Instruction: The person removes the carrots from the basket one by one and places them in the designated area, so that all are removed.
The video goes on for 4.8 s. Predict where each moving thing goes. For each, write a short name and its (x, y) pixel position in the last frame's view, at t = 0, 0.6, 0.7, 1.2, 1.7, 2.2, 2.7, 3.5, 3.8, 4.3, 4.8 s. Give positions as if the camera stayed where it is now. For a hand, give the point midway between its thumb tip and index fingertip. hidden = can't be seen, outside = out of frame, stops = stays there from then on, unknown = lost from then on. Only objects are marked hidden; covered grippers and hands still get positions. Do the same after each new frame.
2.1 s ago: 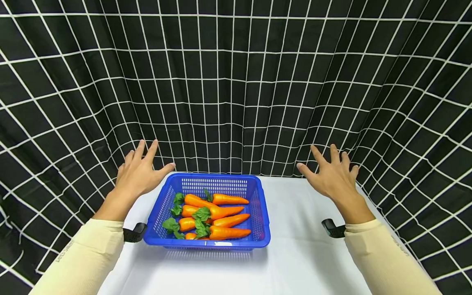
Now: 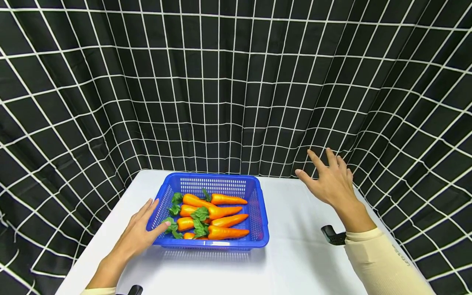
left hand: (167, 210) (168, 219) stops
right hand: (309, 160) (310, 162) (311, 163) (307, 161) (307, 155) (278, 153) (251, 162) (231, 173) (226, 176) (222, 180) (219, 183)

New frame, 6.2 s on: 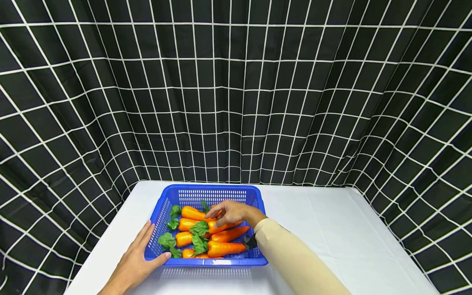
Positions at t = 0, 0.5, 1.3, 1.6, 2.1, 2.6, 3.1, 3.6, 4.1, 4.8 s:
orange carrot with green leaves: (220, 225) (219, 225) (219, 225) (218, 220) (222, 215) (224, 212) (223, 210) (224, 204) (225, 201) (232, 191)
right hand: (215, 224) (216, 227) (217, 226) (215, 219) (215, 205) (219, 199) (220, 196) (222, 189) (225, 187) (235, 177)

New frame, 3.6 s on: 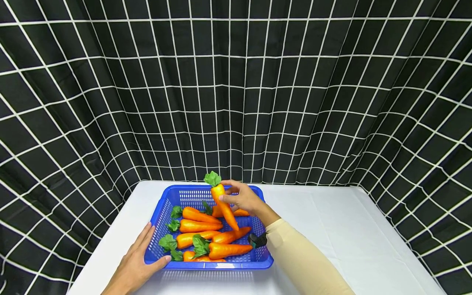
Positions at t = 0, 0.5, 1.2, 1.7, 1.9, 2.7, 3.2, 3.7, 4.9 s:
orange carrot with green leaves: (225, 206) (226, 203) (233, 193) (242, 188) (246, 187) (260, 186) (267, 185) (273, 186) (278, 195)
right hand: (223, 191) (226, 189) (236, 178) (247, 172) (251, 171) (265, 168) (273, 167) (280, 168) (285, 180)

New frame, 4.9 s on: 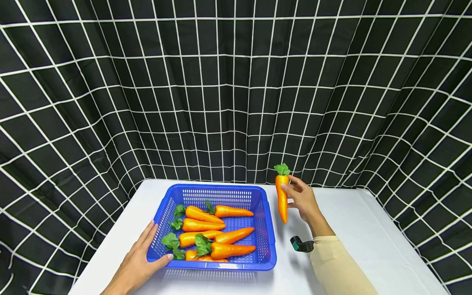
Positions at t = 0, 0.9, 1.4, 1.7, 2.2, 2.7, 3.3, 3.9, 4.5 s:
orange carrot with green leaves: (282, 196) (281, 205) (280, 208) (279, 209) stops
right hand: (289, 181) (288, 190) (286, 194) (285, 196) (285, 199) stops

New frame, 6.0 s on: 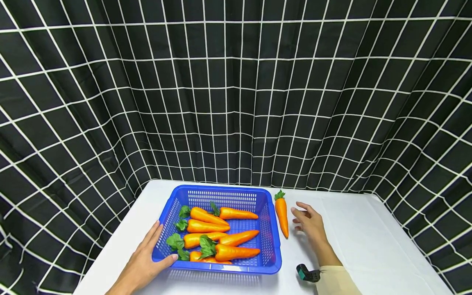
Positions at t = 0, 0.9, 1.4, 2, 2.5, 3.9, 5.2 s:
right hand: (299, 206) (296, 199) (293, 195) (290, 190) (281, 186) (244, 186) (226, 219)

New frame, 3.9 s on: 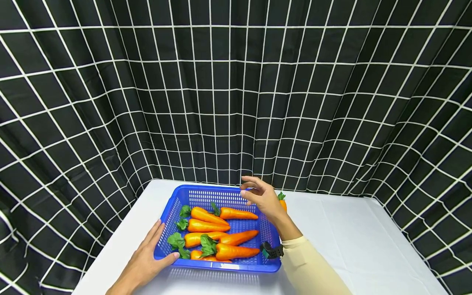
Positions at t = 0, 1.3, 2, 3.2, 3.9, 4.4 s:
right hand: (246, 186) (227, 219) (231, 236) (234, 239) (229, 232) (229, 238)

